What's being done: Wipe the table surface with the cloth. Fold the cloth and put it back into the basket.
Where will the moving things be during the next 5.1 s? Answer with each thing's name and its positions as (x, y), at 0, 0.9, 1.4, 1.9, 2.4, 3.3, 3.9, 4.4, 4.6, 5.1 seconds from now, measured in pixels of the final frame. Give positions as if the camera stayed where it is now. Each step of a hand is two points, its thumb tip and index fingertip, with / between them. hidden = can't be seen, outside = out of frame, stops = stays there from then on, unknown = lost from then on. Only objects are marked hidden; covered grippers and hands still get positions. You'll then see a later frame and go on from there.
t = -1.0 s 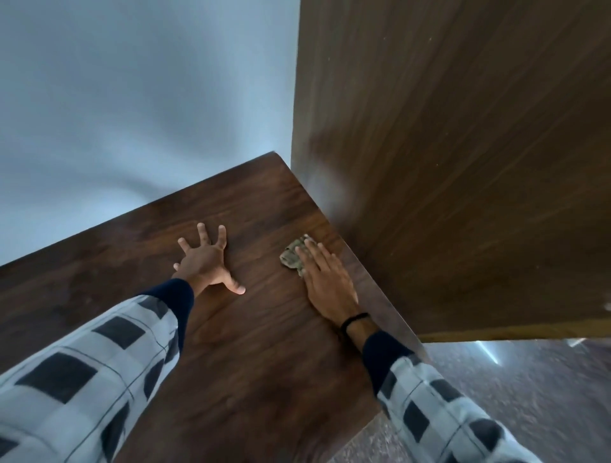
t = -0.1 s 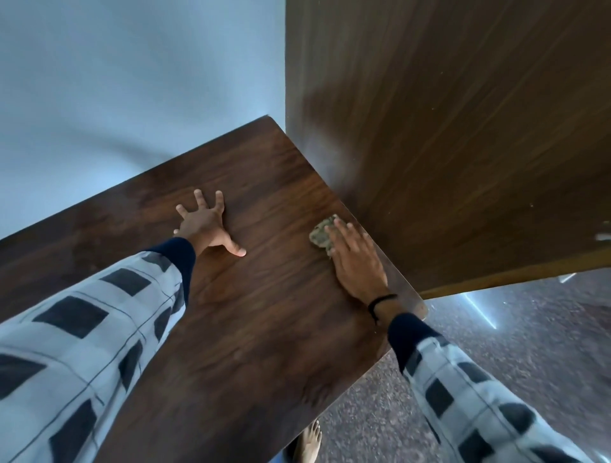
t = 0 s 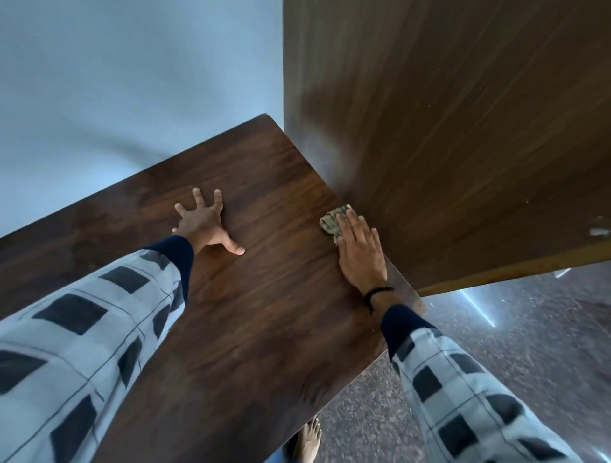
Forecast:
green checkered cloth: (337, 222) (330, 268) (342, 295) (362, 292) (387, 278) (328, 352) (322, 340) (336, 230) (330, 232) (305, 195)
left hand: (241, 259)/(218, 192) (295, 309)/(278, 234) (295, 309)/(279, 233) (295, 307)/(280, 232) (295, 308)/(279, 233) (295, 309)/(278, 233) (297, 307)/(279, 232) (293, 279)/(275, 226) (297, 241)/(279, 202) (281, 184)/(279, 178)
right hand: (342, 240)/(343, 216) (339, 288)/(337, 260) (355, 315)/(347, 287) (374, 311)/(367, 284) (394, 299)/(394, 273) (343, 372)/(330, 342) (332, 365)/(321, 335) (348, 243)/(339, 223) (330, 219)/(322, 214) (321, 195)/(314, 185)

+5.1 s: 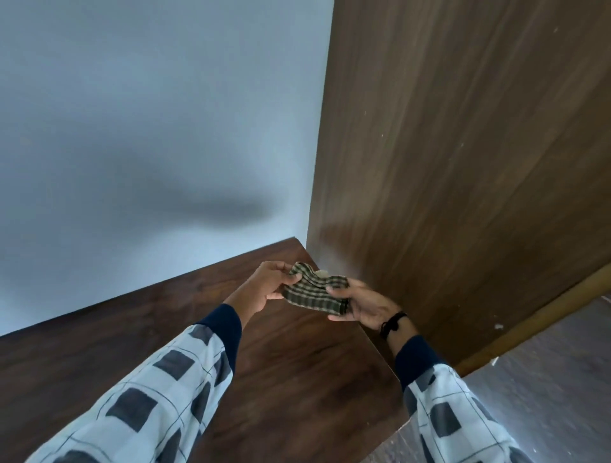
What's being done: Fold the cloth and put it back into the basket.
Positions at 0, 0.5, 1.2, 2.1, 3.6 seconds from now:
green checkered cloth: (316, 289) (286, 280) (54, 321) outside outside
left hand: (301, 281)/(300, 277) (272, 260)/(266, 268) outside outside outside
right hand: (326, 289)/(323, 284) (297, 263)/(296, 264) (62, 299)/(86, 292) outside outside

